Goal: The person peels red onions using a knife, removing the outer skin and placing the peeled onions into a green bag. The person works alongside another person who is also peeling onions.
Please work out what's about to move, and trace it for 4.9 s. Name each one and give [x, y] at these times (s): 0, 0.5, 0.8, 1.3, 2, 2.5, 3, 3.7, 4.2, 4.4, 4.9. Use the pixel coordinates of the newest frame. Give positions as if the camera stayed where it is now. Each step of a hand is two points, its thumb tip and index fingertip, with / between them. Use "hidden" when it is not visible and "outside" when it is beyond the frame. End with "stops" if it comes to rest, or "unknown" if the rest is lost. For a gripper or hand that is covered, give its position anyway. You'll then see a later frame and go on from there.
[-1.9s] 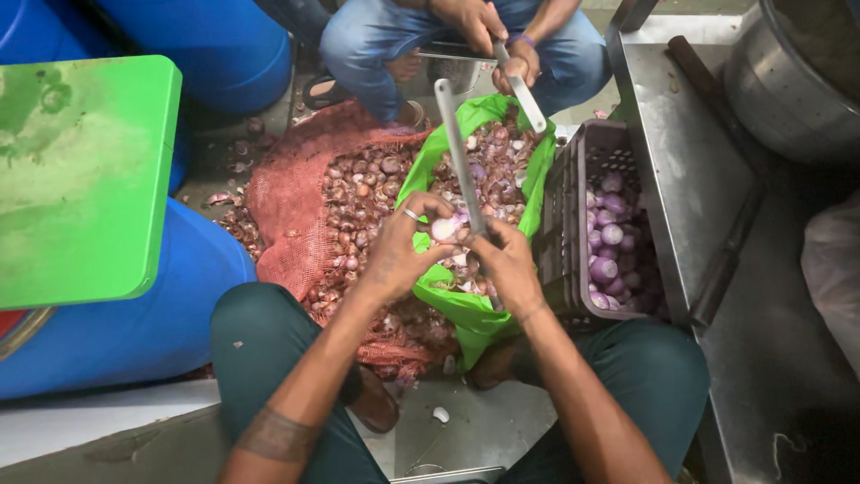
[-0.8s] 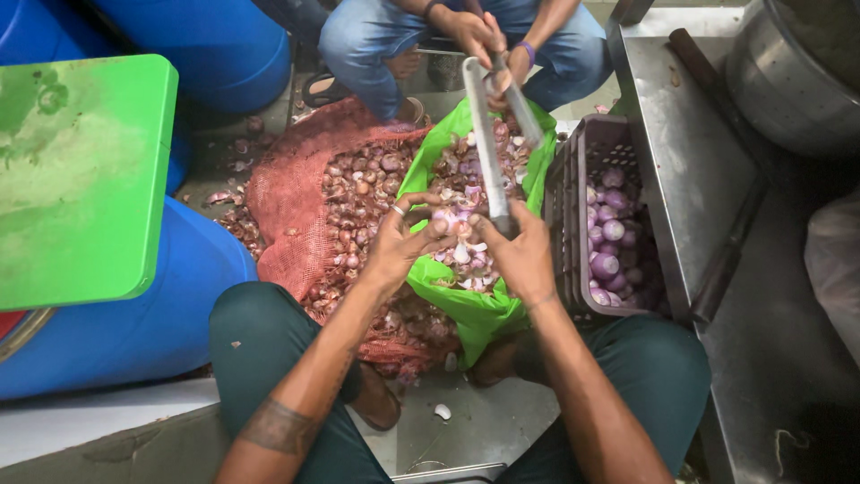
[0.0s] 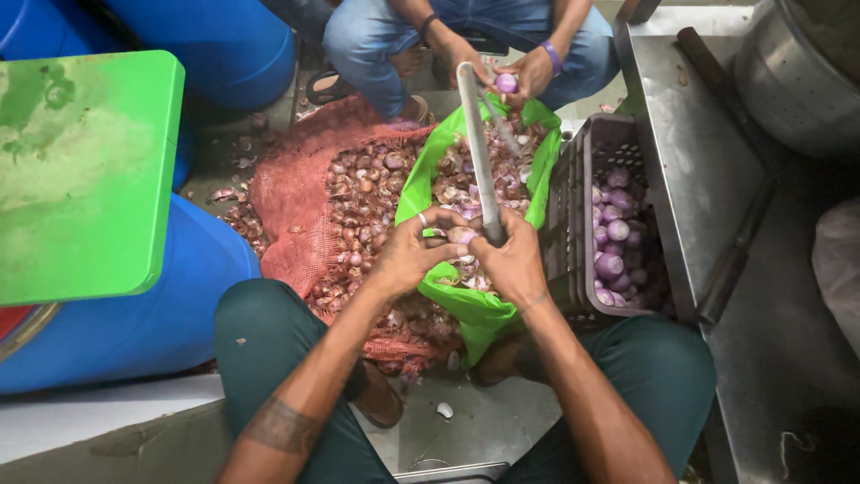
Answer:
long steel knife with dark handle: [481, 164] [495, 163] [483, 161] [478, 167] [503, 170] [603, 120] [551, 166] [492, 192] [478, 194] [471, 196] [469, 194]
small purple onion: [461, 237] [457, 218] [457, 222] [463, 239] [448, 245] [577, 214] hidden hidden hidden hidden hidden
red onion with papery brown skin: hidden hidden hidden hidden hidden hidden hidden [358, 238] [363, 189] [401, 198] [459, 227]
left hand: [462, 248]/[461, 223] [453, 226]/[460, 201] [449, 223]/[453, 208] [461, 242]/[455, 210] [451, 252]/[450, 235] [576, 222]/[566, 186] [332, 268]/[326, 266] [367, 237]/[353, 231] [357, 175]/[377, 172] [394, 197]/[419, 179] [446, 238]/[462, 206]
right hand: [470, 235]/[474, 228] [472, 229]/[477, 212] [474, 234]/[471, 211] [479, 235]/[489, 222] [504, 214]/[521, 195] [575, 194]/[591, 188] [549, 225]/[561, 207] [520, 244]/[529, 227] [512, 242]/[509, 245] [495, 244]/[499, 244] [464, 257]/[489, 247]

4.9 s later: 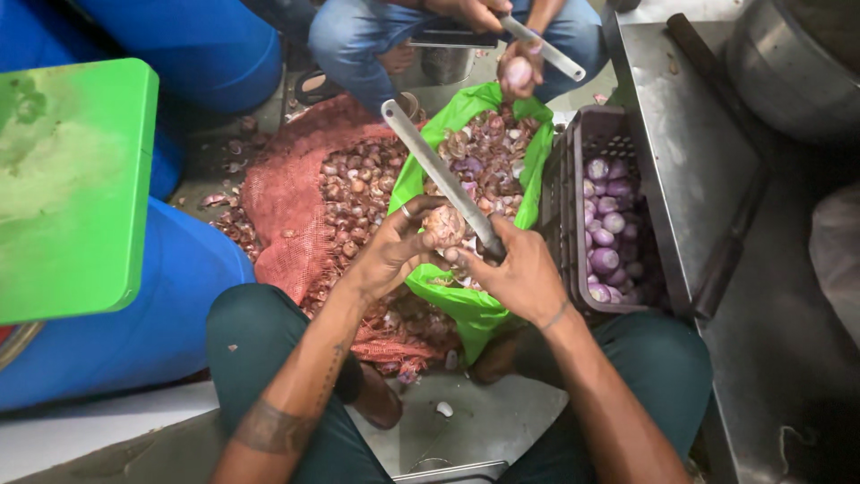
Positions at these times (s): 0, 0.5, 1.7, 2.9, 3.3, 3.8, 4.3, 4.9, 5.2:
long steel knife with dark handle: [454, 192] [451, 176] [441, 176] [446, 180] [430, 180] [431, 179] [430, 178] [458, 162] [455, 157]
left hand: [432, 237]/[450, 204] [435, 228]/[451, 198] [437, 233]/[450, 206] [439, 224]/[448, 196] [451, 225]/[454, 194] [440, 221]/[440, 193] [451, 234]/[437, 198] [434, 218]/[444, 213] [448, 235]/[456, 205]
right hand: [451, 256]/[477, 245] [454, 242]/[469, 209] [451, 248]/[476, 230] [454, 240]/[480, 226] [461, 237]/[470, 242] [453, 227]/[460, 242] [456, 221]/[458, 230] [475, 207]/[471, 239] [474, 208]/[469, 239]

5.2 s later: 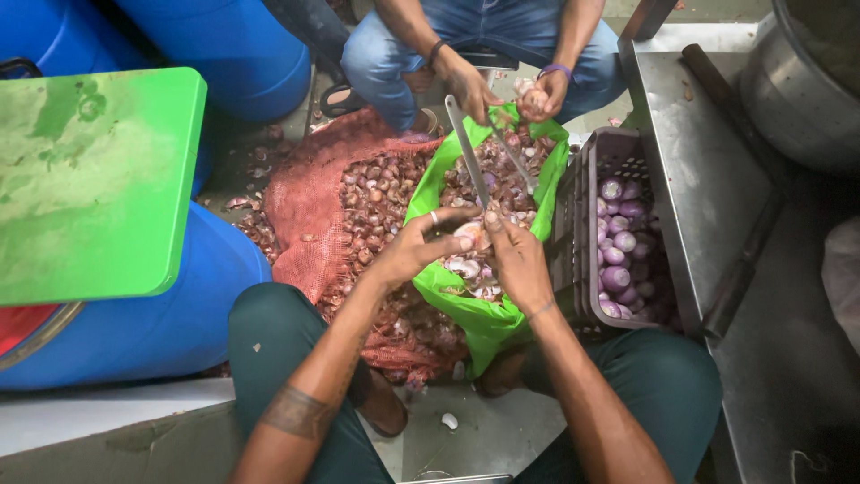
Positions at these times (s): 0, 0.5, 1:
long steel knife with dark handle: [474, 169] [507, 170] [508, 168]
red onion with papery brown skin: [472, 237] [456, 217] [463, 229]
left hand: [465, 243]/[473, 215] [454, 227]/[455, 194] [451, 232]/[462, 207]
right hand: [491, 219]/[483, 248] [492, 223]/[519, 229] [506, 222]/[510, 217]

